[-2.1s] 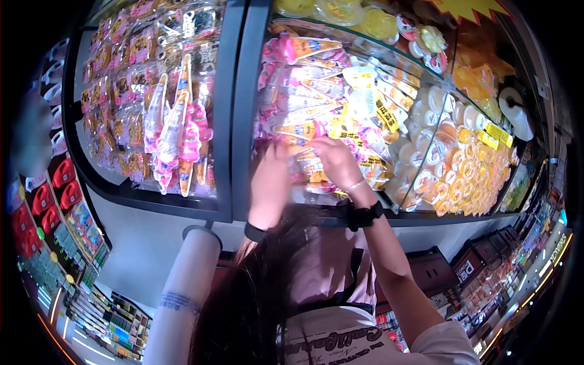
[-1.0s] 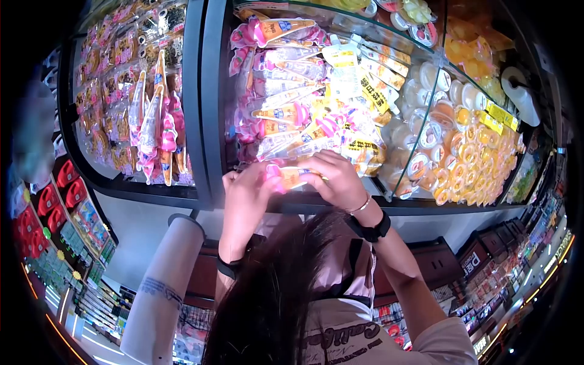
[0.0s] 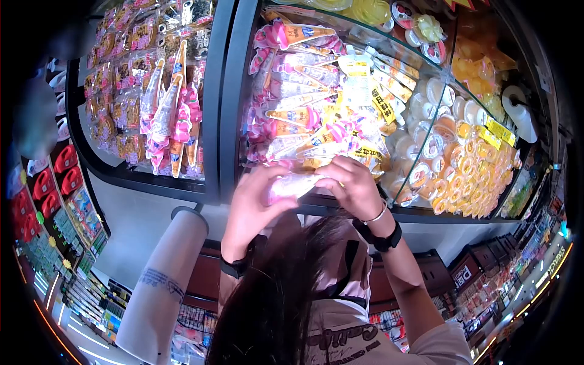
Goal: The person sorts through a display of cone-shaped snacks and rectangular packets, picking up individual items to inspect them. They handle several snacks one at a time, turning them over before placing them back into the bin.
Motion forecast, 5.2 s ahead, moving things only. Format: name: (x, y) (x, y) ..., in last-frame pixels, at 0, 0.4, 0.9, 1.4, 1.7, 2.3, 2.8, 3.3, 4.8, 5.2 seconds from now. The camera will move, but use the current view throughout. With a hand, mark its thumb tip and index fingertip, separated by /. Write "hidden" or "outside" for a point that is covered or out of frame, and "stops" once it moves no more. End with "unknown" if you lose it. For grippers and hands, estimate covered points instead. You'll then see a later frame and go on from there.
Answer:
pink and orange cone-shaped snack pouch: (294, 185) (275, 174) (157, 126) (159, 103) (159, 103) (159, 103) (159, 103) (159, 103) hidden hidden
pink and orange cone-shaped snack pouch: (296, 117) (296, 117) (296, 117) (296, 117) (296, 117) (299, 133) (298, 153) (292, 157) (163, 96) (166, 71)
left hand: (293, 196)/(283, 173) (243, 178)/(247, 177) (144, 162)/(133, 164) (150, 139)/(128, 136) (268, 154)/(271, 137) (297, 138)/(293, 120) (288, 146)/(285, 141) (302, 165)/(292, 142) (147, 122)/(144, 114) (283, 124)/(288, 106)
right hand: (319, 184)/(318, 175) (278, 169)/(278, 154) (152, 114)/(145, 103) (163, 99)/(155, 86) (313, 117)/(309, 107) (307, 142)/(308, 123) (312, 175)/(318, 139) (313, 182)/(310, 150) (159, 78)/(152, 75) (322, 96)/(311, 99)

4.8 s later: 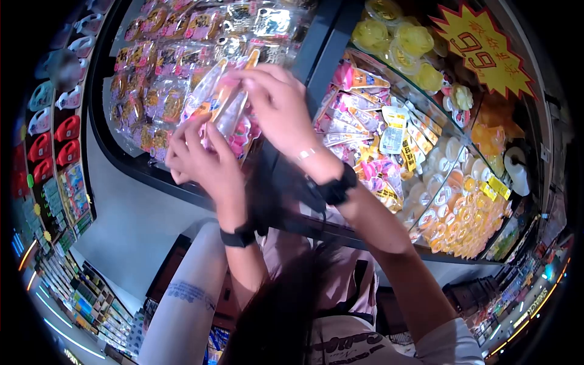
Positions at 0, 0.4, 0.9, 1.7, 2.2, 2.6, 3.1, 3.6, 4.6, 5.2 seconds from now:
pink and orange cone-shaped snack pouch: (222, 100) (231, 75) (231, 75) (231, 75) (231, 75) (231, 75) (231, 75) (231, 75) hidden hidden
pink and orange cone-shaped snack pouch: (339, 139) (339, 139) (344, 141) (348, 198) (344, 207) (350, 212) (357, 210) (352, 202) (208, 116) (214, 113)
left hand: (213, 127)/(210, 117) (339, 162)/(348, 148) (336, 152)/(339, 144) (343, 211)/(338, 189) (335, 211)/(330, 200) (344, 221)/(339, 207) (352, 216)/(345, 195) (352, 217)/(342, 191) (214, 143)/(184, 145) (321, 179)/(327, 161)
right hand: (247, 86)/(237, 78) (372, 143)/(361, 143) (348, 159)/(347, 148) (369, 198)/(368, 196) (368, 218)/(369, 202) (369, 221)/(367, 214) (381, 213)/(382, 206) (384, 213)/(381, 206) (216, 118)/(214, 98) (344, 166)/(345, 153)

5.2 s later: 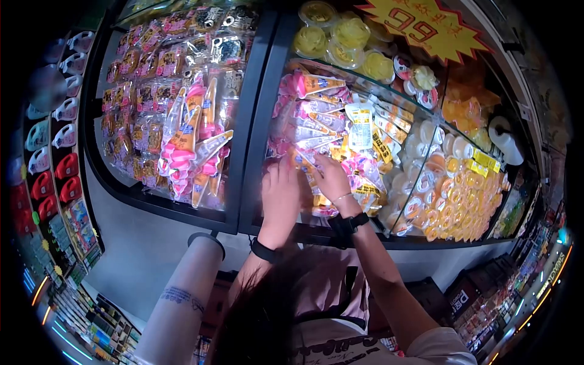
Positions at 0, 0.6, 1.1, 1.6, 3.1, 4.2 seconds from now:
pink and orange cone-shaped snack pouch: (301, 161) (319, 186) (331, 207) (324, 216) (167, 138) hidden
left hand: (290, 185)/(293, 167) (311, 196)/(314, 170) (321, 210)/(324, 202) (318, 228)/(318, 205) (161, 161)/(149, 155) (290, 194)/(292, 176)
right hand: (315, 169)/(315, 157) (335, 197)/(332, 192) (344, 210)/(344, 197) (336, 216)/(338, 207) (182, 126)/(170, 119) (308, 182)/(308, 179)

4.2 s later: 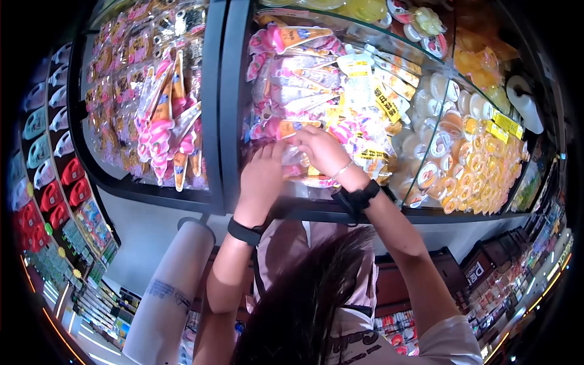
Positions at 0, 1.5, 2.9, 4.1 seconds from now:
pink and orange cone-shaped snack pouch: (292, 157) (312, 191) (138, 133) hidden
left hand: (280, 164)/(280, 144) (289, 195)/(290, 161) (142, 152)/(124, 149) (291, 167)/(290, 151)
right hand: (301, 150)/(300, 146) (330, 199)/(334, 184) (144, 123)/(138, 113) (306, 166)/(298, 142)

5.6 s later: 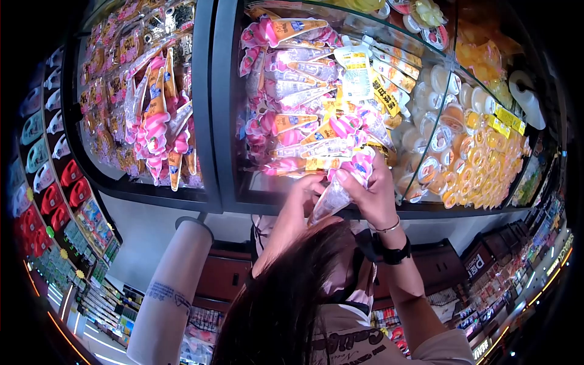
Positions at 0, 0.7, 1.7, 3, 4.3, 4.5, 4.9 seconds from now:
pink and orange cone-shaped snack pouch: (338, 193) (333, 176) (298, 179) (156, 99) stops
pink and orange cone-shaped snack pouch: (287, 122) (287, 122) (287, 122) (290, 119) (341, 168) (352, 181) (304, 166)
left hand: (338, 213)/(325, 182) (323, 197)/(318, 171) (285, 194)/(295, 184) (278, 134)/(279, 117) (323, 176)/(307, 142) (332, 201)/(358, 163) (282, 160)/(274, 146)
right hand: (337, 177)/(343, 154) (335, 170)/(338, 159) (311, 166)/(312, 134) (295, 121)/(293, 114) (340, 153)/(335, 152) (349, 144)/(339, 144) (337, 157)/(346, 131)

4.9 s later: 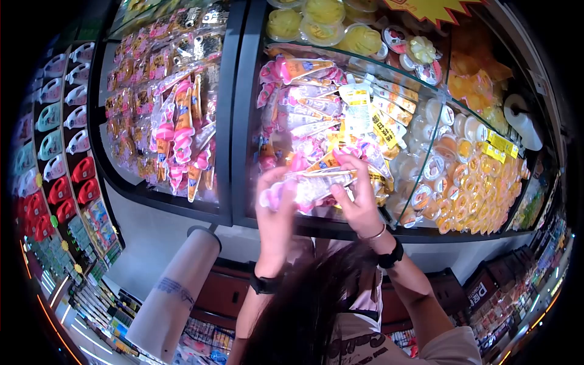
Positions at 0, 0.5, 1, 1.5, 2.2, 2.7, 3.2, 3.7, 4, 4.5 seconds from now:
pink and orange cone-shaped snack pouch: (306, 188) (212, 170) (172, 128) (171, 112) stops
pink and orange cone-shaped snack pouch: hidden hidden hidden (323, 160) (337, 170) (321, 192) (306, 205) (310, 204) (304, 204) (261, 191)
left hand: (288, 182)/(282, 170) (197, 193)/(204, 187) (169, 156)/(177, 172) (273, 178)/(268, 170) (335, 182)/(336, 162) (324, 197)/(301, 168) (286, 199)/(280, 197) (281, 198)/(287, 181) (278, 195)/(267, 175) (239, 188)/(241, 192)
right hand: (333, 182)/(342, 161) (208, 146)/(229, 145) (167, 116)/(166, 97) (335, 162)/(327, 150) (342, 178)/(340, 159) (320, 214)/(336, 189) (328, 220)/(319, 213) (324, 213)/(320, 212) (316, 224)/(322, 193) (284, 184)/(288, 179)

